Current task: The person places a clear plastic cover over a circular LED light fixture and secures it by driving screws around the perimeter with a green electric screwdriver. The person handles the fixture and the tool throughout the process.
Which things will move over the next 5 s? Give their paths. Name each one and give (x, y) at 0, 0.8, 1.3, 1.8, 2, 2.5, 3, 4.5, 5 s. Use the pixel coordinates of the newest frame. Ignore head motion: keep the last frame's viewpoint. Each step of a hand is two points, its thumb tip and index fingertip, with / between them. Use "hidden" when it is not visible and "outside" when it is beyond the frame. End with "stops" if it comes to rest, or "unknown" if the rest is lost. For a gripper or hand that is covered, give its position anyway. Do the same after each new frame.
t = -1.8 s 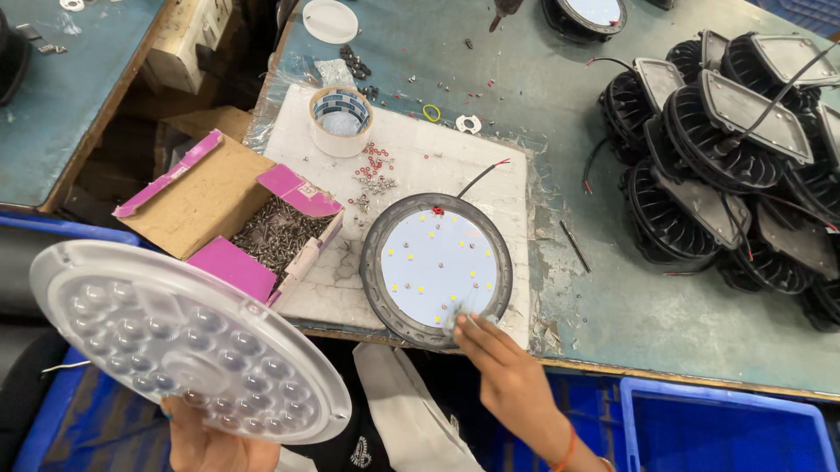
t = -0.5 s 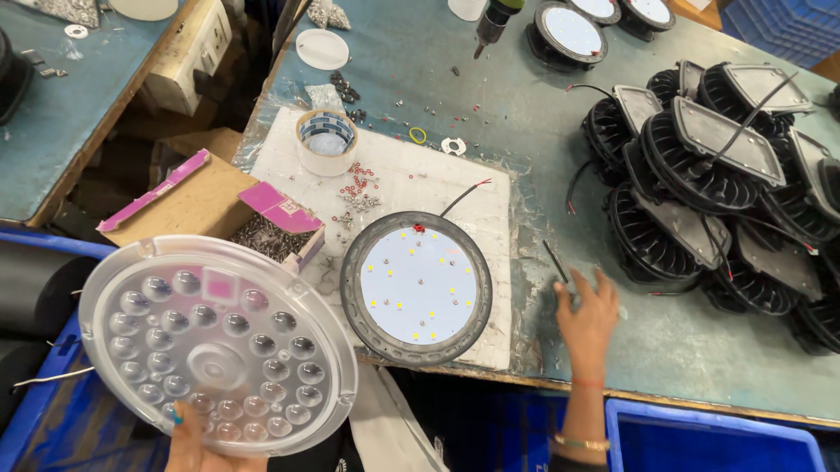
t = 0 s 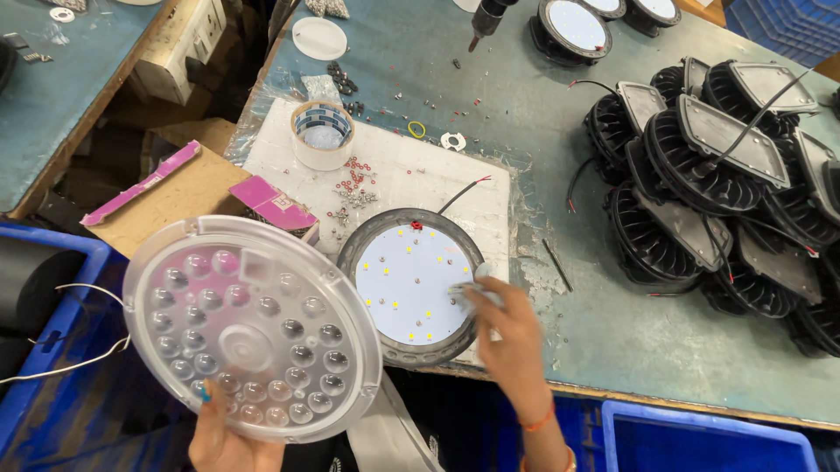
clear round plastic lens cover: (249, 336) (233, 341) (235, 344) (307, 320) (377, 318) (441, 371) (430, 298) (401, 285) (399, 274)
crumpled grey cloth: (467, 291) (465, 325) (451, 336) (585, 316) (618, 336) stops
left hand: (208, 389)/(239, 346) (195, 391)/(209, 340) (194, 394)/(209, 345) (265, 373)/(238, 345) (341, 355)/(341, 334) (377, 337)/(380, 302) (382, 279)/(364, 240) (414, 264)/(404, 218) (413, 263)/(407, 218)
right hand: (483, 313)/(471, 291) (472, 347)/(444, 333) (482, 370)/(443, 354) (570, 312)/(572, 291) (519, 300)/(521, 275) (480, 304)/(472, 275) (483, 282)/(487, 249) (446, 241)/(444, 212) (449, 236)/(450, 209)

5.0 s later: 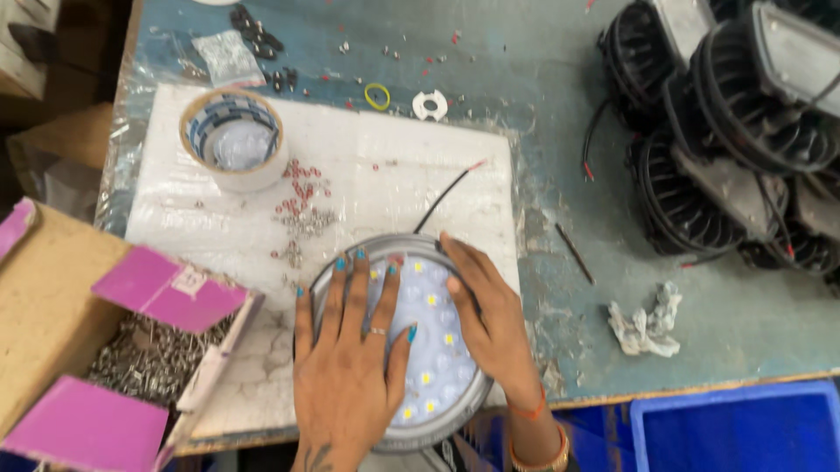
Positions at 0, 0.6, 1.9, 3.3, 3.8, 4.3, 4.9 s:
clear round plastic lens cover: (391, 341) (411, 352) (401, 349) (415, 373) stops
left hand: (407, 330)/(390, 269) (454, 368)/(454, 304) (338, 351)/(270, 305) (247, 466)/(246, 449) outside outside/(43, 454) (139, 363)/(145, 345)
right hand: (451, 281)/(447, 238) (460, 293)/(457, 248) (413, 335)/(394, 282) (204, 362)/(167, 367) (193, 344)/(170, 344) (180, 334)/(154, 318) (169, 362)/(114, 319)

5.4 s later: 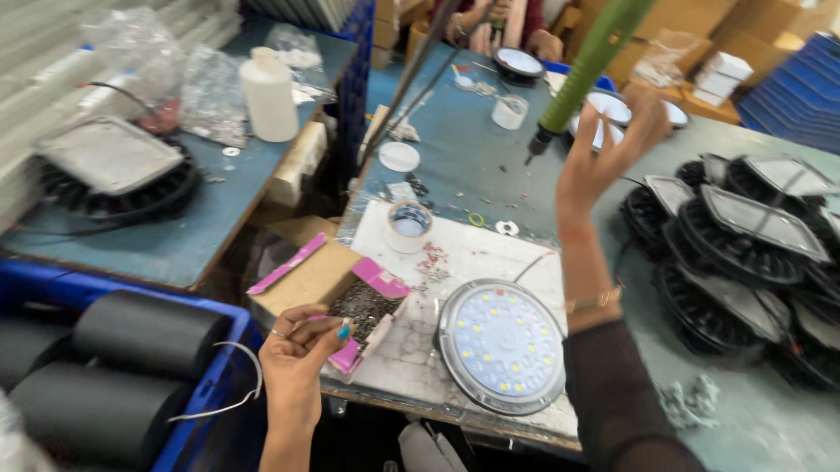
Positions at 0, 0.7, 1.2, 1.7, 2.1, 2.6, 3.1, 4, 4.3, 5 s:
green electric screwdriver: (593, 60) (673, 216) (681, 250) (666, 256) (664, 300) (639, 314) (629, 315) (632, 319) (705, 277) (673, 277)
small metal screw: (346, 321) (496, 354) (512, 359) (524, 357) (540, 380) (525, 393) hidden hidden hidden hidden
left hand: (339, 334)/(324, 313) (490, 362)/(496, 353) (505, 369)/(512, 361) (521, 363)/(521, 350) (528, 393)/(541, 380) (509, 405)/(531, 377) (517, 405)/(526, 372) (509, 382)/(526, 344) (519, 416)/(532, 355) (358, 305)/(360, 305)
right hand: (588, 104)/(627, 85) (711, 233)/(607, 233) (719, 271)/(610, 270) (695, 277)/(600, 267) (679, 327)/(609, 297) (640, 346)/(589, 314) (627, 349)/(578, 317) (636, 352)/(582, 321) (728, 325)/(645, 293) (709, 307)/(632, 294)

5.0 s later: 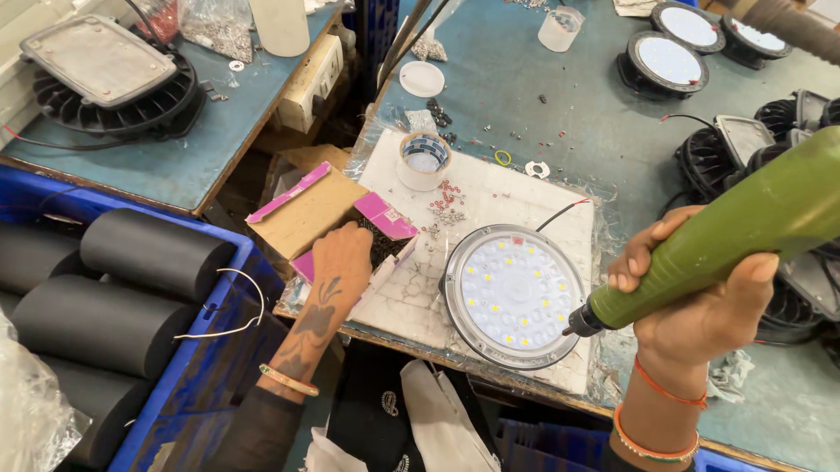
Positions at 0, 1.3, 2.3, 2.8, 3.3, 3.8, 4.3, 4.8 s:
green electric screwdriver: (728, 236) (759, 224) (701, 221) (694, 220) (698, 222) (690, 226) (616, 248) (594, 265)
small metal screw: hidden (383, 240) (491, 330) (491, 330) (496, 330) (500, 332) (484, 331) hidden
left hand: (359, 250)/(362, 251) (374, 249)/(378, 239) (481, 329)/(489, 330) (483, 325)/(489, 331) (487, 335)/(493, 328) (491, 339)/(496, 330) (488, 339)/(488, 326) (479, 356)/(484, 333)
right hand: (771, 277)/(668, 256) (813, 275)/(662, 256) (749, 275)/(610, 241) (743, 274)/(605, 239) (743, 276)/(607, 240) (734, 275)/(606, 241) (632, 284)/(565, 248) (599, 300)/(546, 262)

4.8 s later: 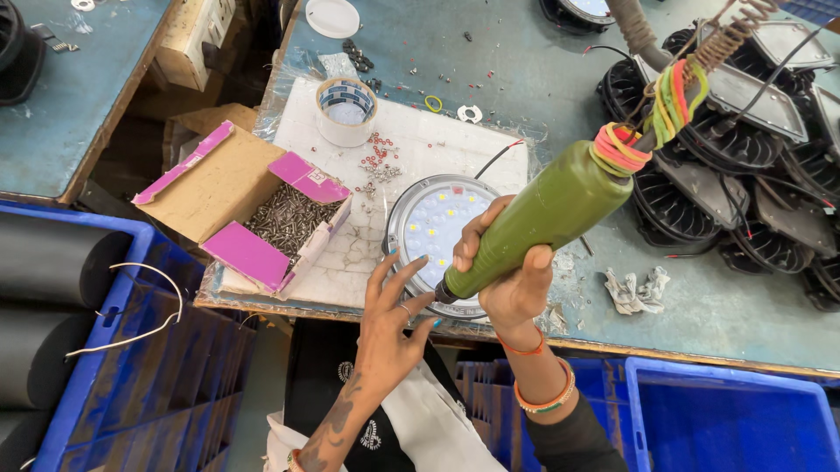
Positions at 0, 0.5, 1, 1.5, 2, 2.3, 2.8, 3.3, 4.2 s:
green electric screwdriver: (541, 219) (537, 219) (533, 221) (530, 228) (534, 235) (565, 213) (722, 142) (694, 141) (698, 138)
left hand: (433, 323)/(435, 299) (432, 320)/(432, 299) (430, 320)/(435, 287) (429, 312)/(436, 270) (421, 303)/(437, 271) (428, 318)/(440, 271) (433, 259)/(385, 223) (414, 231)/(398, 196) (285, 224)/(291, 218)
right hand: (549, 255)/(492, 220) (544, 259)/(486, 221) (540, 259)/(483, 223) (541, 264)/(484, 230) (546, 278)/(486, 238) (585, 252)/(511, 214) (753, 174)/(655, 161) (727, 181)/(640, 171) (730, 177)/(633, 172)

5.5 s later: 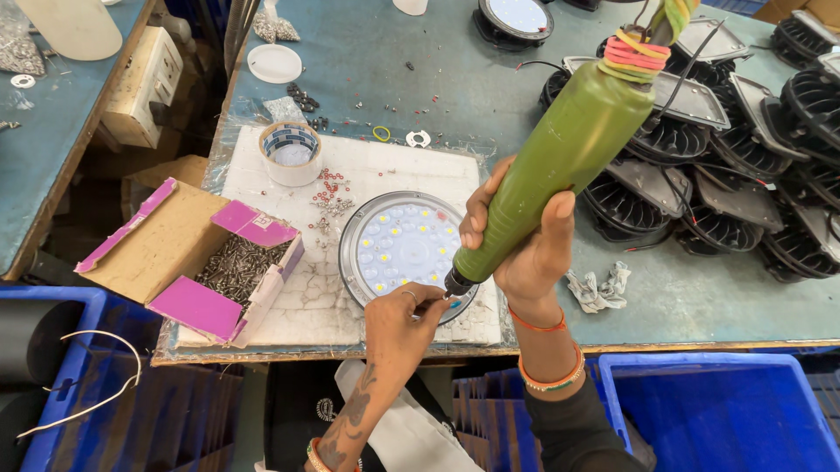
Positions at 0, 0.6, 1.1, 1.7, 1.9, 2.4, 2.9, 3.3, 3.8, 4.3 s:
green electric screwdriver: (551, 170) (560, 189) (552, 192) (546, 198) (546, 201) (547, 206) (549, 206) (551, 213) (540, 208) (621, 158)
small metal screw: (446, 296) (466, 294) (463, 291) hidden hidden hidden hidden hidden hidden hidden
left hand: (449, 300)/(442, 295) (467, 304)/(465, 288) (461, 310)/(465, 280) (458, 305)/(460, 281) (460, 305)/(459, 280) (461, 306)/(458, 274) (445, 303)/(451, 259) (451, 303)/(453, 262) (441, 299)/(451, 258) (410, 328)/(424, 268)
right hand: (580, 202)/(496, 192) (570, 219)/(515, 198) (557, 224)/(508, 201) (541, 233)/(500, 207) (538, 235)/(496, 208) (539, 241)/(498, 213) (548, 237)/(501, 215) (542, 241)/(502, 222) (547, 240)/(499, 211) (650, 186)/(566, 169)

